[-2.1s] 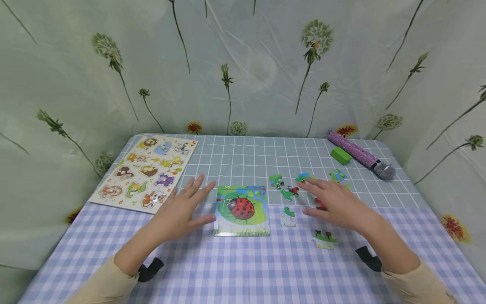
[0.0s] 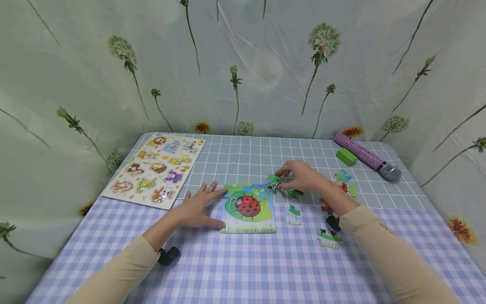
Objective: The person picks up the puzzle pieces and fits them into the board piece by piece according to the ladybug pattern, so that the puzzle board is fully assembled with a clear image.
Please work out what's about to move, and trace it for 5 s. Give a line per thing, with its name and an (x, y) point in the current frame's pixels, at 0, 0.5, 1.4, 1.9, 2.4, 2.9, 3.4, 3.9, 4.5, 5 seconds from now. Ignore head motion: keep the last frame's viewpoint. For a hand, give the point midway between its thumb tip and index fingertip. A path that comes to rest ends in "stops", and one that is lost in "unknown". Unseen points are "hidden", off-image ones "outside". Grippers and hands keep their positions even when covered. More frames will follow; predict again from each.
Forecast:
green corner puzzle piece with ladybug eyes: (274, 182) (255, 191) (235, 192) stops
right hand: (275, 182) (255, 191) (237, 197) (234, 196) (234, 196) (234, 196) (234, 197) (236, 195) (269, 184) (296, 179)

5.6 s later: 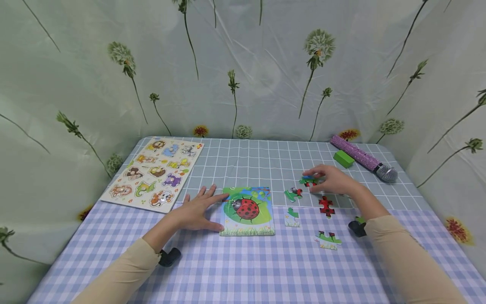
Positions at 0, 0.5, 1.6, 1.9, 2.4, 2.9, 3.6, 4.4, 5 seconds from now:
green, blue and red edge puzzle piece: (308, 181) (308, 180) (309, 182) (308, 182) (308, 181) (295, 183) (271, 188) (254, 192) (250, 193)
right hand: (305, 183) (309, 183) (310, 184) (310, 184) (308, 185) (296, 185) (272, 190) (253, 195) (248, 196)

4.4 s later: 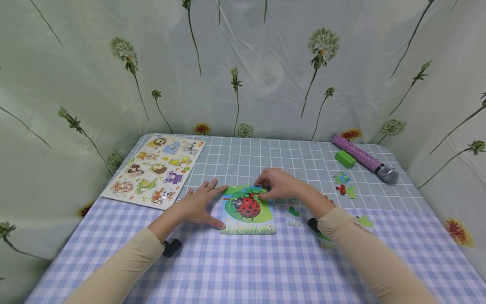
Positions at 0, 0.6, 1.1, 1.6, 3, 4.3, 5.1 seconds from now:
right hand: (254, 194) (250, 195) (247, 197) (246, 197) (248, 195) (321, 177) (334, 177)

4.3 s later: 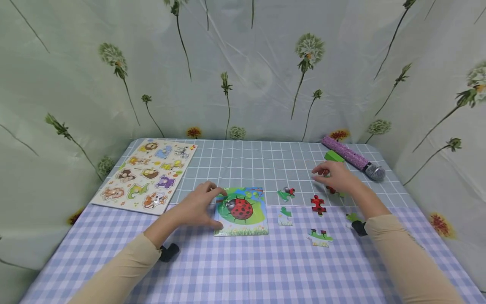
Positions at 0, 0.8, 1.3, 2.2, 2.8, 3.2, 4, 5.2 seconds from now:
green and blue corner puzzle piece: hidden (331, 177) (329, 177) (330, 176) (329, 176) (325, 176) (324, 177) (288, 181)
right hand: (312, 177) (324, 177) (324, 177) (324, 178) (324, 177) (320, 176) (323, 178) (287, 182)

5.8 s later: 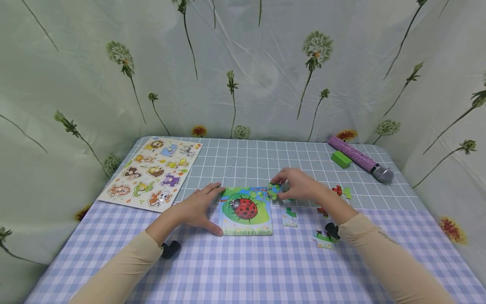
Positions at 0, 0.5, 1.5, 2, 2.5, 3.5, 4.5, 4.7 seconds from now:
green and blue corner puzzle piece: (274, 190) (261, 196) stops
right hand: (272, 191) (260, 197) (255, 198) (255, 199) (255, 200) (266, 187) (290, 193) (290, 194)

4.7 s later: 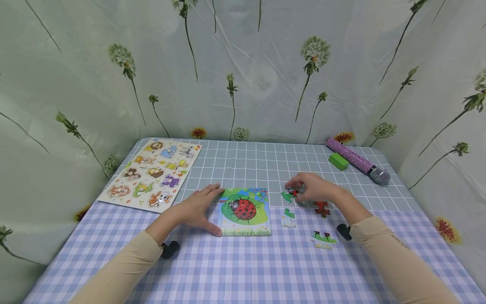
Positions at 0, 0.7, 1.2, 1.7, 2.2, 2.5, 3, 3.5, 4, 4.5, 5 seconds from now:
green puzzle piece with red and black ladybug part: (289, 195) (290, 195) (291, 195) (291, 194) (285, 192) (280, 192) (268, 195) (257, 199) (246, 204) (239, 209) (234, 209)
right hand: (289, 195) (288, 196) (290, 197) (292, 197) (285, 195) (279, 194) (268, 199) (258, 203) (247, 209) (236, 212) (231, 214)

